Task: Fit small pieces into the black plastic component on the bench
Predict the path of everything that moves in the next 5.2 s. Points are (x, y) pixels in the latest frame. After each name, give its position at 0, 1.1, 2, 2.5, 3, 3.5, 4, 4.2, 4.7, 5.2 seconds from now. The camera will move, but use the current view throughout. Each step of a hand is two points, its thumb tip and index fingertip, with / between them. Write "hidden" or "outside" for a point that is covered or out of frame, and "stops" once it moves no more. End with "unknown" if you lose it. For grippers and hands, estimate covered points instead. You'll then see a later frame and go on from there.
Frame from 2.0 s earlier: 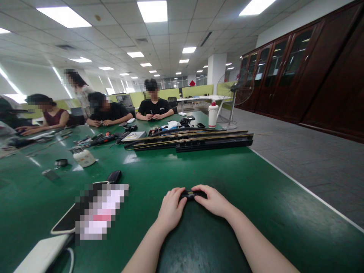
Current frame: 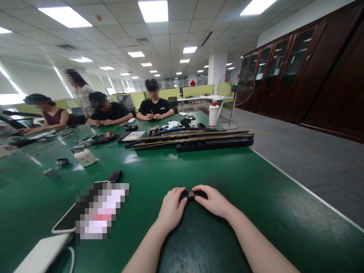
small grey metal piece: (191, 193) (191, 193) (191, 193) (191, 193) (192, 192) (195, 187) (200, 182) (200, 182) stops
right hand: (196, 197)/(191, 191) (196, 197)/(191, 191) (194, 201)/(191, 194) (195, 202)/(192, 196) (194, 200)/(192, 194) (195, 191)/(195, 186) (201, 182)/(200, 178) stops

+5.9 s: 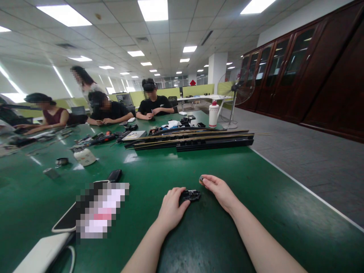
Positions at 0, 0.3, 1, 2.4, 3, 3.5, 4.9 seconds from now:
small grey metal piece: (201, 179) (199, 182) (191, 193) stops
right hand: (202, 179)/(201, 177) (199, 183)/(199, 179) (194, 199)/(190, 194) (197, 200)/(191, 189) (195, 195)/(193, 187) (194, 194)/(192, 187) (193, 196)/(191, 190)

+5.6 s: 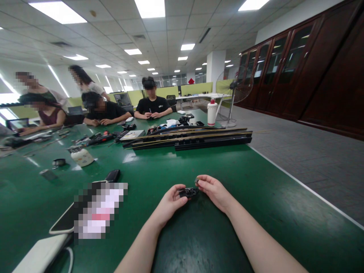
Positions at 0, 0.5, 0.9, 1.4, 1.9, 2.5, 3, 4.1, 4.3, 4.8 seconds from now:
small grey metal piece: (197, 183) (199, 179) (200, 177) (200, 177) (199, 179) (188, 190) (189, 191) (192, 186) (193, 186) (191, 190)
left hand: (189, 199)/(186, 188) (189, 200)/(186, 188) (189, 200)/(186, 188) (189, 200)/(186, 188) (190, 200)/(186, 188) (189, 199)/(185, 188) (189, 198)/(186, 187) (186, 193)/(183, 182) stops
right hand: (198, 182)/(197, 179) (200, 180)/(198, 177) (202, 177)/(201, 175) (202, 176)/(201, 175) (201, 178)/(200, 176) (191, 197)/(187, 192) (194, 199)/(188, 189) (193, 194)/(192, 182) (194, 194)/(193, 181) (195, 194)/(191, 184)

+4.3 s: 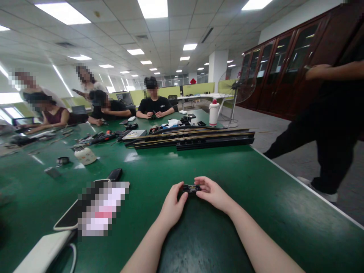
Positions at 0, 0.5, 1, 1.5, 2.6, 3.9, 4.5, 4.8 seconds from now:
left hand: (186, 193)/(185, 183) (186, 194)/(186, 185) (186, 195)/(187, 187) (187, 197)/(187, 186) (185, 197)/(187, 187) (186, 198)/(187, 187) (187, 202)/(189, 188) (187, 202)/(189, 189)
right hand: (196, 194)/(195, 181) (197, 194)/(193, 184) (197, 195)/(192, 186) (197, 195)/(192, 187) (197, 195)/(191, 188) (194, 196)/(190, 189) (196, 202)/(191, 195) (196, 201)/(191, 196)

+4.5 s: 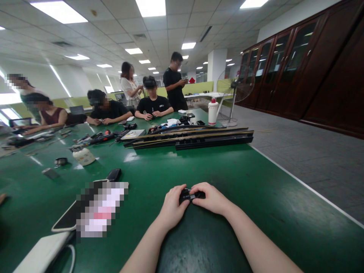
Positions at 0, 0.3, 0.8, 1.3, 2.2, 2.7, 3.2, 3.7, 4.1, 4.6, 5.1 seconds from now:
small grey metal piece: (190, 191) (190, 191) (192, 190) (195, 183) (202, 176) stops
right hand: (194, 201)/(190, 195) (195, 201)/(190, 195) (194, 196)/(190, 190) (195, 186)/(196, 181) (204, 175)/(202, 173) (205, 173)/(203, 173) (206, 172)/(204, 173) (206, 173)/(204, 173) (205, 173)/(204, 173) (205, 173)/(203, 172) (203, 176)/(202, 173)

